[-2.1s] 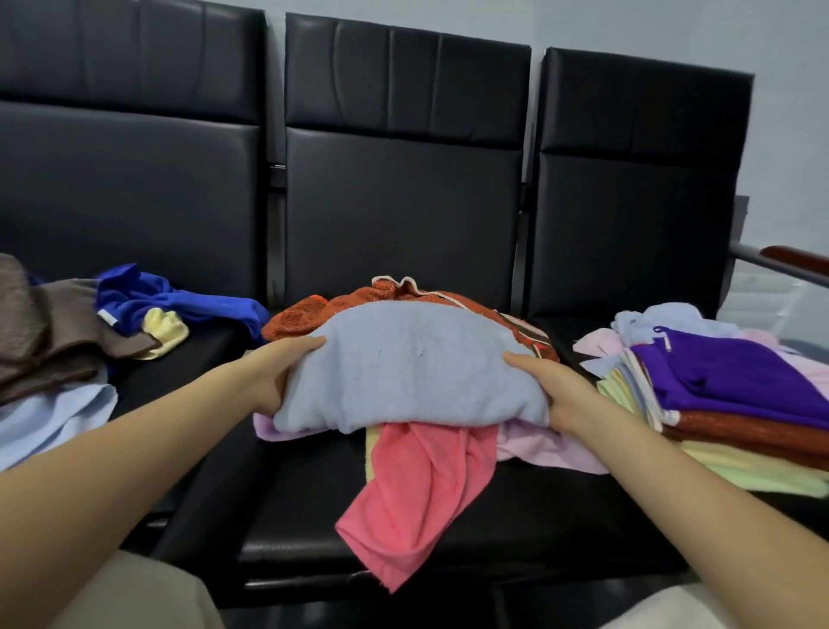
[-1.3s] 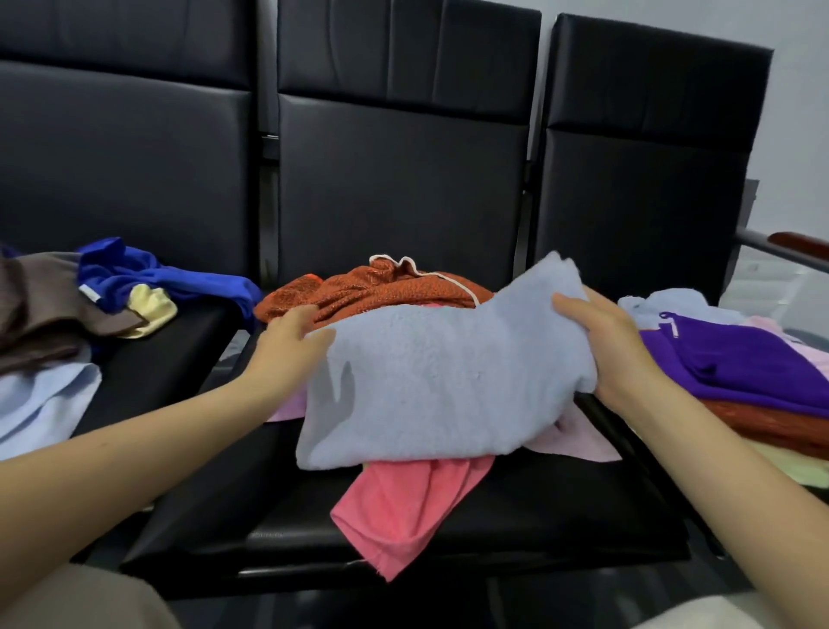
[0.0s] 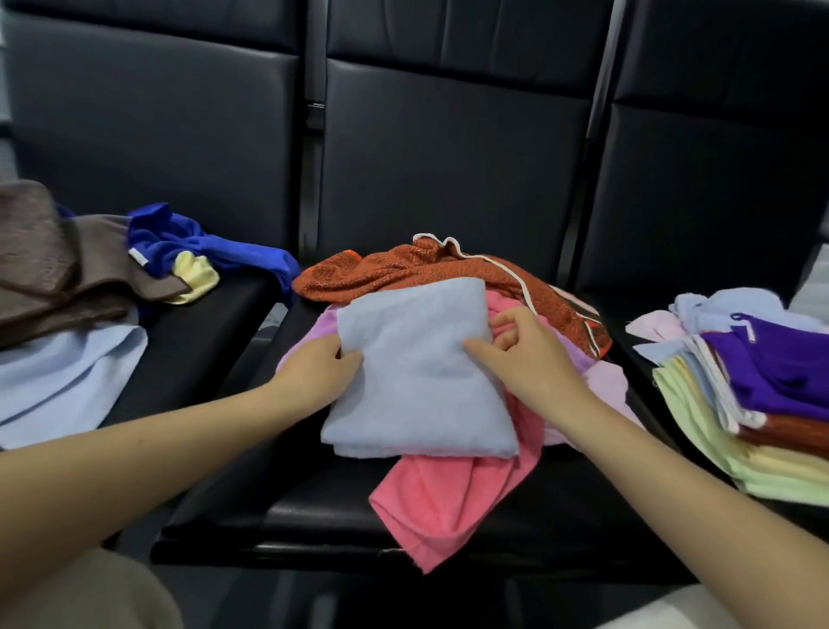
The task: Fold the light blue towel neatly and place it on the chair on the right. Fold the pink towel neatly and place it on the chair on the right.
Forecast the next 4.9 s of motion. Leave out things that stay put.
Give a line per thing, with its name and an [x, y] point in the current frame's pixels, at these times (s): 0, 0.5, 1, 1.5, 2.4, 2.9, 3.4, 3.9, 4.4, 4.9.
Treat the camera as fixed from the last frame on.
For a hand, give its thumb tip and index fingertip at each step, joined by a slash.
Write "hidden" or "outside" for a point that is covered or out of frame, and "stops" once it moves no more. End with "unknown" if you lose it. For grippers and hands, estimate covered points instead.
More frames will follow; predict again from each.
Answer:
light blue towel: [417, 370] [416, 377] [590, 334] [825, 382] [818, 388] stops
light pink towel: [654, 326] [654, 326] [654, 326] [654, 326] outside outside outside outside outside outside
left hand: [357, 352]/[353, 368] [396, 325]/[381, 325] [552, 277]/[575, 266] [772, 370]/[748, 366] outside outside outside outside outside [716, 89]/[778, 124]
right hand: [464, 336]/[487, 323] [441, 356]/[450, 354] [654, 310]/[642, 298] outside outside outside outside outside outside outside

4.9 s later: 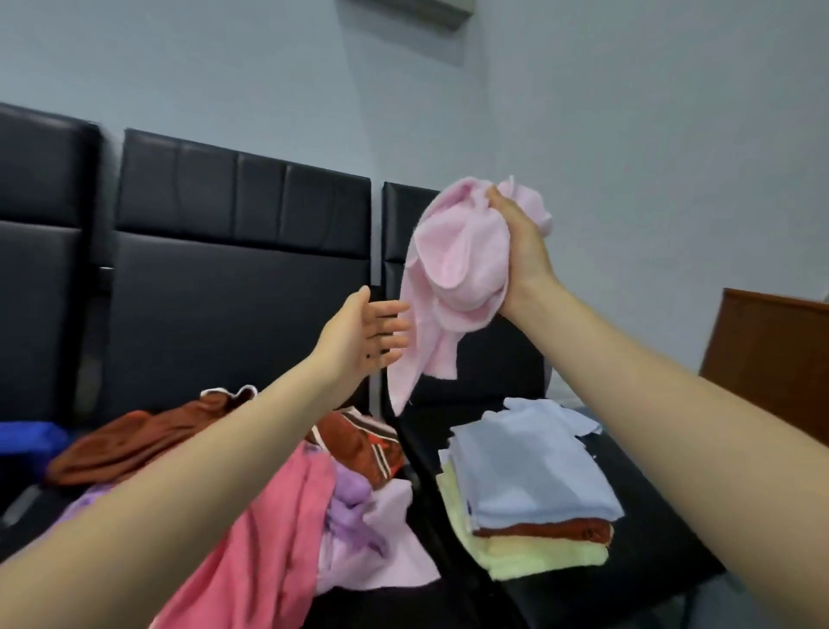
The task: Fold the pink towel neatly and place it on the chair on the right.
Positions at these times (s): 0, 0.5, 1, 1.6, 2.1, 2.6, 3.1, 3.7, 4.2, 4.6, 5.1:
light pink towel: [456, 266] [236, 495] [222, 524] [228, 499] [230, 530] [226, 546] [201, 455] [209, 503] [189, 518] [231, 571] [233, 573]
left hand: [368, 291]/[409, 310] [201, 420]/[219, 446] [173, 378]/[201, 387] [146, 368]/[148, 373] [140, 464]/[141, 453] [144, 544]/[145, 534] [80, 355]/[109, 377] [100, 493]/[110, 506] [86, 480]/[102, 469] [98, 548]/[51, 588] [164, 426]/[157, 457]
right hand: [482, 187]/[465, 217] [287, 411]/[240, 433] [250, 392]/[241, 395] [326, 384]/[316, 394] [311, 422]/[319, 429] [340, 499]/[341, 502] [369, 380]/[354, 379] [320, 452]/[322, 462] [349, 426]/[335, 430] [346, 485]/[355, 501] [300, 428]/[307, 430]

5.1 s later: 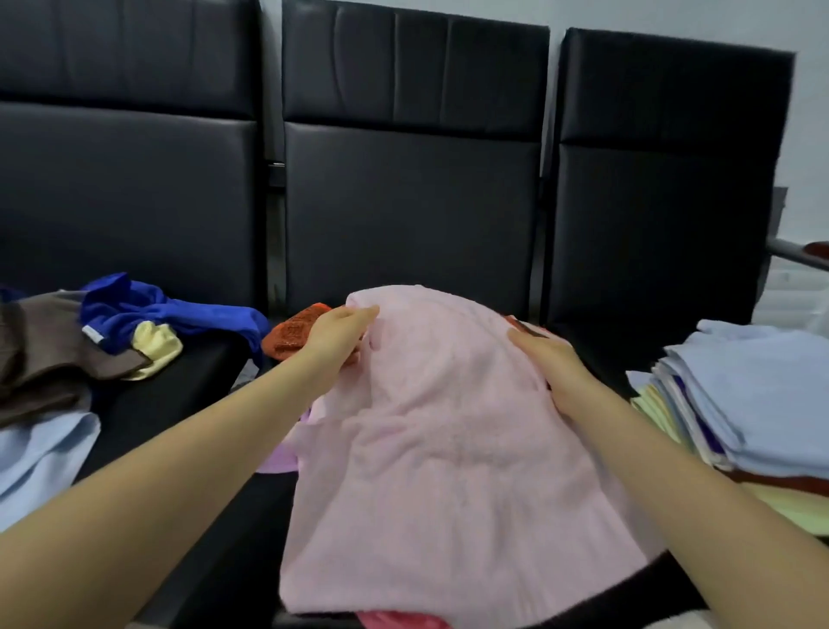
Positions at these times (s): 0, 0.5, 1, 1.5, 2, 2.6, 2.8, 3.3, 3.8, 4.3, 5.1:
light pink towel: [453, 454] [454, 461] [444, 481] [438, 448] [451, 470] [440, 444] [443, 454] [440, 450] [447, 455] [432, 429] [445, 416]
left hand: [375, 310]/[378, 338] [371, 320]/[368, 338] [366, 370]/[366, 370] [321, 297]/[314, 315] [373, 350]/[365, 346] [332, 301]/[350, 314] [340, 342]/[339, 350] [308, 303]/[311, 304] [371, 343]/[377, 330] [477, 591]/[470, 572] [339, 357]/[325, 380]
right hand: [506, 325]/[504, 329] [468, 348]/[471, 372] [451, 337]/[472, 360] [530, 286]/[515, 298] [492, 338]/[489, 338] [515, 287]/[505, 298] [514, 295]/[505, 312] [520, 323]/[519, 289] [547, 361]/[540, 351] [514, 581]/[506, 566] [521, 370]/[529, 392]

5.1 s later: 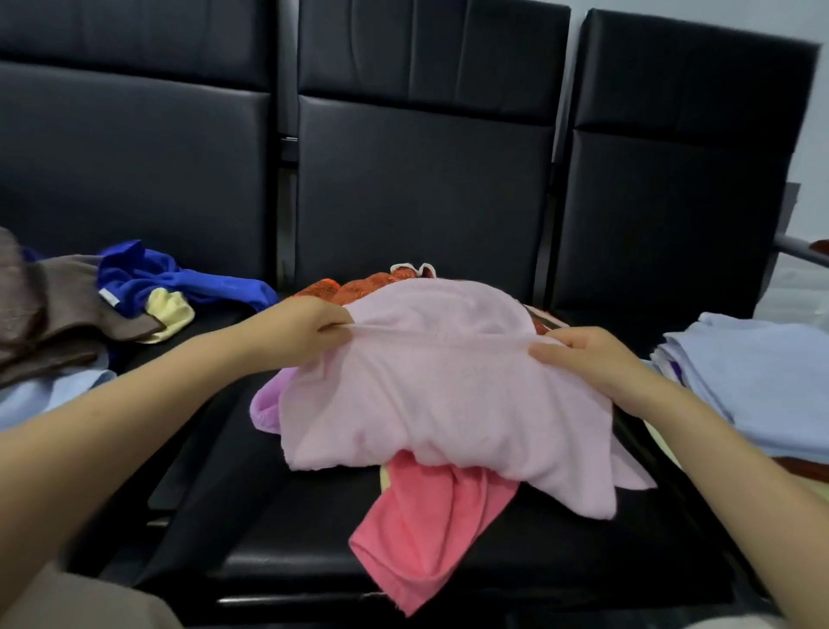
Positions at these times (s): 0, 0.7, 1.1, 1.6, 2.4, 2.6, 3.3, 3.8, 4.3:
light pink towel: [447, 389] [431, 371] [427, 372] [423, 374] [437, 237] [417, 261] [422, 414] [416, 421] [424, 404]
left hand: [348, 328]/[334, 348] [309, 310]/[314, 320] [315, 311]/[318, 319] [321, 312]/[323, 321] [221, 5]/[235, 23] outside [319, 237]/[324, 243] [335, 286]/[328, 261] [440, 485]/[423, 473]
right hand: [523, 347]/[530, 369] [504, 297]/[499, 302] [494, 283]/[490, 288] [487, 293]/[487, 294] [655, 49]/[643, 21] [680, 6]/outside [551, 270]/[548, 256] [513, 297]/[520, 286] [556, 454]/[572, 473]

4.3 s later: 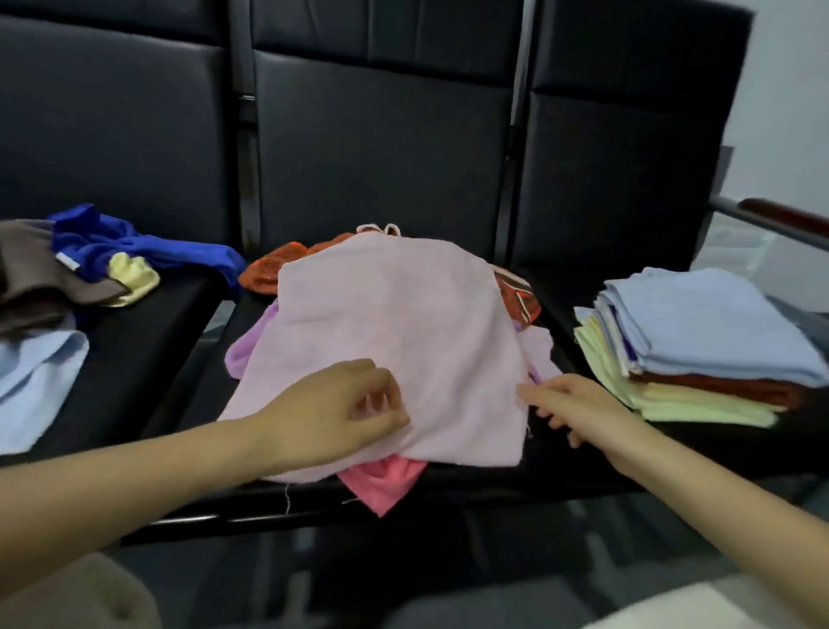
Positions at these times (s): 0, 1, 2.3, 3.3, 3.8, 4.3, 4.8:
light pink towel: [395, 348] [404, 353] [402, 353] [408, 343] [400, 378] [402, 329] [398, 337]
left hand: [411, 415]/[396, 409] [386, 444]/[396, 426] [359, 423]/[355, 429] [292, 346]/[272, 376] [272, 342]/[267, 366] [290, 241]/[291, 264] [288, 297]/[282, 310]
right hand: [514, 390]/[528, 406] [485, 433]/[488, 396] [481, 450]/[474, 446] [541, 369]/[529, 379] [525, 347]/[514, 349] [503, 266]/[504, 284] [490, 292]/[494, 294]

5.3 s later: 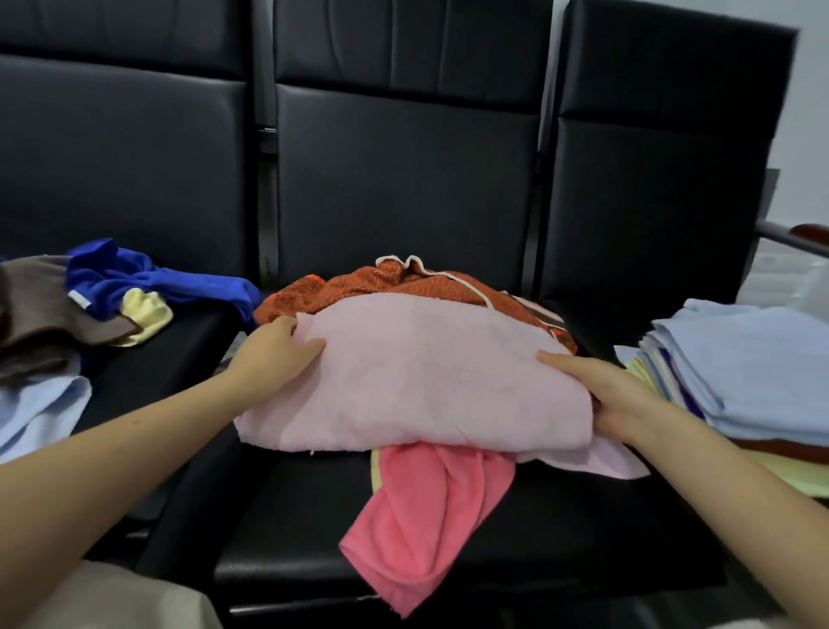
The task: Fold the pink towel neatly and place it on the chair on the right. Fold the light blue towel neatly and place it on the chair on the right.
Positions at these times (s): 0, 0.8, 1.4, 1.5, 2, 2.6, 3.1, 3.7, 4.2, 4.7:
light blue towel: [754, 370] [754, 370] [754, 370] [754, 370] [754, 370] [754, 370] [754, 370] [719, 363] [759, 339] [759, 339]
light pink towel: [421, 376] [419, 387] [429, 378] [402, 371] [385, 383] [476, 323] [799, 357] [699, 306] [690, 291] [690, 291]
light blue towel: hidden hidden hidden hidden hidden hidden hidden [795, 325] [795, 325] [820, 354]
stack of folded towels: [784, 462] [784, 462] [784, 462] [784, 462] [784, 462] [784, 462] [784, 462] [722, 392] [731, 365] [731, 365]
left hand: [319, 335]/[299, 329] [382, 323]/[391, 343] [398, 307]/[403, 319] [343, 288]/[363, 289] [353, 353]/[344, 357] [426, 272]/[438, 272] [749, 308]/[702, 308] [695, 307]/[626, 274] [732, 334]/[706, 320] [695, 328]/[665, 334]
right hand: [533, 360]/[531, 361] [455, 302]/[439, 313] [482, 320]/[489, 303] [455, 321]/[468, 302] [409, 361]/[425, 357] [536, 282]/[535, 282] outside [740, 304]/[723, 336] [722, 312]/[733, 303] [761, 346]/[754, 366]

